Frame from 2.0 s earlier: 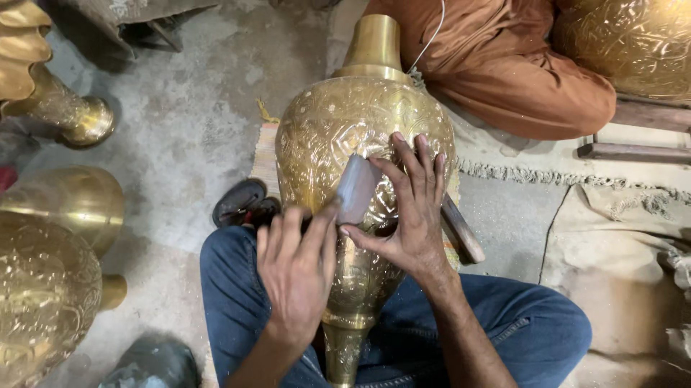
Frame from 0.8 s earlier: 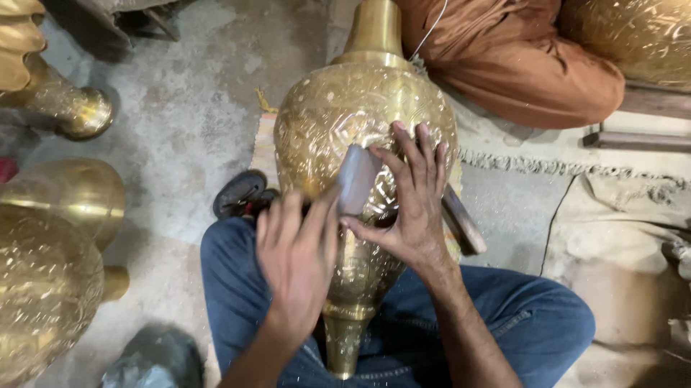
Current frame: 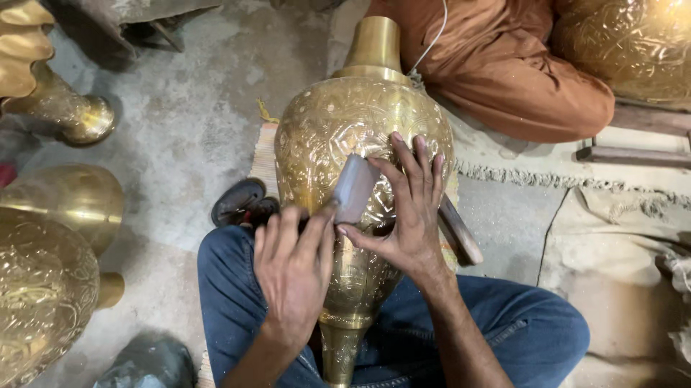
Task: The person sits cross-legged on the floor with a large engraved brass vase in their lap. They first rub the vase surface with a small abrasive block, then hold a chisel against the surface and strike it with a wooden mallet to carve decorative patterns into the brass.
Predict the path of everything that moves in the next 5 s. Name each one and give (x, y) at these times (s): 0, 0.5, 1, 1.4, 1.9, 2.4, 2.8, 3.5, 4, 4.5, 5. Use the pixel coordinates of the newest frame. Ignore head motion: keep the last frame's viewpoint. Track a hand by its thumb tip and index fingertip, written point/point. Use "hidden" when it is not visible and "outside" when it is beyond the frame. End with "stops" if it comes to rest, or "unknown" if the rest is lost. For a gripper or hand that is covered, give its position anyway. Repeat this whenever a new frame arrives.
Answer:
left hand: (331, 210)/(330, 188) (335, 203)/(332, 184) (333, 199)/(335, 176) (339, 192)/(340, 167) (335, 204)/(337, 180) (330, 212)/(331, 192) (335, 211)/(336, 191) (334, 205)/(333, 186) (338, 204)/(339, 183) (335, 204)/(335, 184) (336, 191)/(333, 171)

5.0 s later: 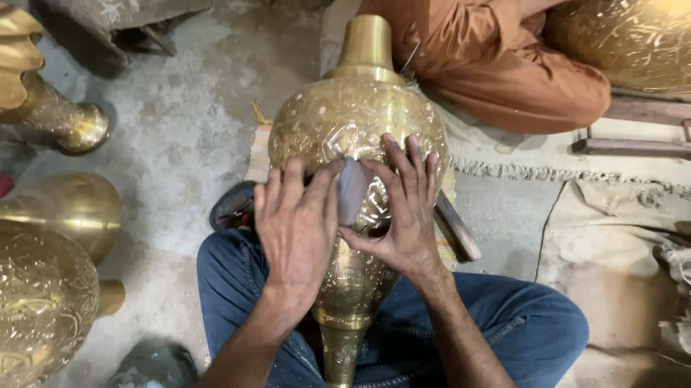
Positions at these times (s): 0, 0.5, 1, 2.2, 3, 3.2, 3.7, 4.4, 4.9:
left hand: (330, 194)/(326, 173) (330, 198)/(329, 175) (331, 200)/(332, 177) (338, 206)/(340, 182) (332, 207)/(332, 188) (334, 199)/(335, 177) (334, 201)/(336, 179) (334, 198)/(337, 175) (334, 187)/(338, 163)

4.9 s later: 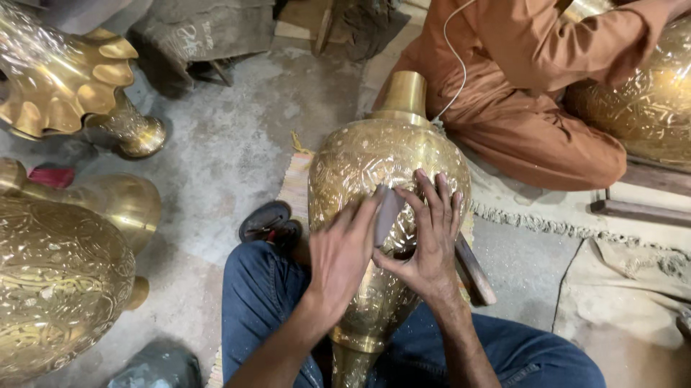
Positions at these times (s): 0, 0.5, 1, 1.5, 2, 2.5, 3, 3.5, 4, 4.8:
left hand: (367, 217)/(374, 197) (364, 228)/(365, 206) (362, 230)/(364, 207) (367, 219)/(369, 199) (369, 215)/(372, 199) (367, 226)/(370, 208) (371, 229)/(374, 211) (371, 225)/(373, 211) (371, 225)/(375, 203) (359, 234)/(362, 221)

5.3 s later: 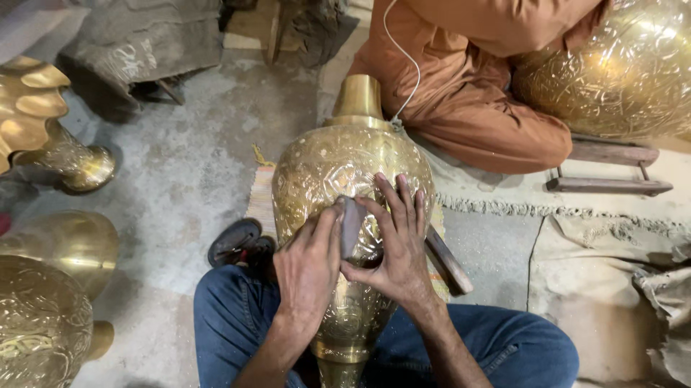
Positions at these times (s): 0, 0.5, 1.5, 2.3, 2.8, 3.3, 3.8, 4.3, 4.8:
large engraved brass vase: (351, 226) (351, 228) (352, 228) (350, 226) (349, 226) (327, 233) (351, 221) stops
grey abrasive block: (350, 226) (346, 227) (346, 227) (348, 228) (351, 226) (267, 218) (270, 234) (273, 247) (275, 257)
wooden mallet stick: (447, 260) (447, 260) (447, 260) (447, 260) (447, 260) (447, 260) (441, 247) (474, 199) (455, 275)
small metal chisel: hidden hidden hidden hidden hidden hidden hidden (257, 260) (310, 253)
left hand: (331, 236)/(332, 217) (327, 239)/(329, 220) (326, 241)/(328, 222) (330, 243)/(331, 225) (345, 217)/(338, 200) (286, 228)/(250, 211) (285, 232)/(267, 234) (274, 256)/(270, 241) (318, 263)/(313, 253)
right hand: (334, 265)/(361, 198) (334, 265)/(361, 199) (334, 266)/(361, 200) (335, 265)/(362, 199) (335, 265)/(362, 199) (371, 249)/(405, 180) (410, 235)/(431, 216) (452, 193)/(467, 184) (422, 300)/(438, 283)

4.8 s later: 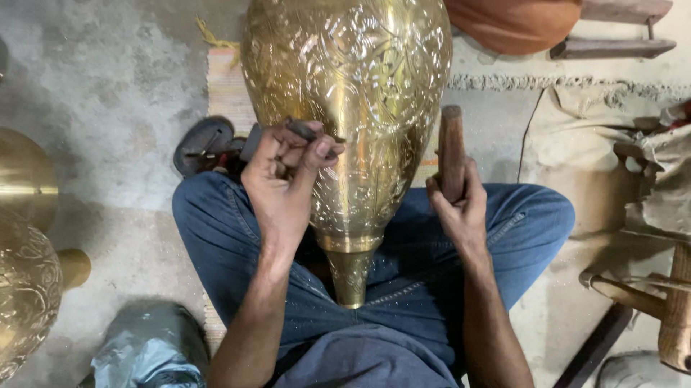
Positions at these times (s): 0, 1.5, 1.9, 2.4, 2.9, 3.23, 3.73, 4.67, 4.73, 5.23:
wooden mallet stick: (451, 156) (409, 60) (413, 79) (415, 60) (414, 56) (413, 81) (417, 98) (497, 72) (442, 71) (432, 67)
small metal chisel: (310, 134) (352, 126) (357, 132) (356, 125) (355, 128) (356, 130) (355, 130) (353, 130) (355, 130) (357, 125)
left hand: (322, 146)/(313, 134) (362, 140)/(346, 111) (361, 141)/(344, 113) (361, 140)/(344, 114) (362, 142)/(347, 119) (359, 142)/(343, 125) (360, 146)/(346, 132) (360, 145)/(345, 119) stops
right hand: (429, 182)/(447, 162) (451, 74)/(459, 51) (467, 79)/(481, 66) (466, 88)/(490, 80) (451, 90)/(469, 87) (464, 90)/(464, 69) (468, 92)/(477, 77) (466, 72)/(481, 80) (471, 72)/(487, 82) (482, 79)/(493, 79)

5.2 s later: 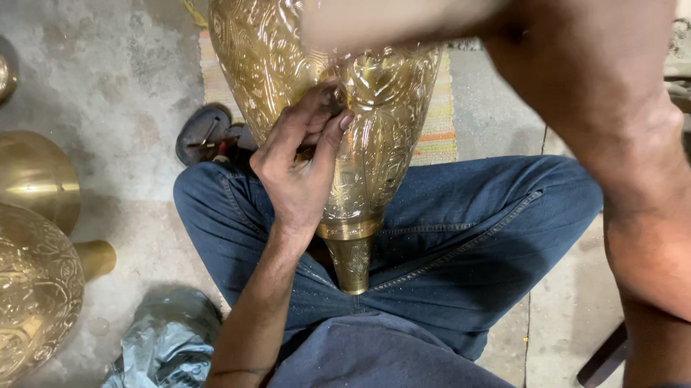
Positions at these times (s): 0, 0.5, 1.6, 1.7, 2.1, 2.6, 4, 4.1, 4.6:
wooden mallet stick: (432, 18) hidden (432, 50) (440, 13) (485, 28) (487, 25) (430, 74) (503, 38) (511, 34)
left hand: (343, 120)/(324, 86) (343, 121)/(325, 88) (344, 119)/(326, 88) (344, 120)/(325, 85) (344, 119)/(327, 87) (344, 121)/(331, 94) (347, 121)/(337, 97) stops

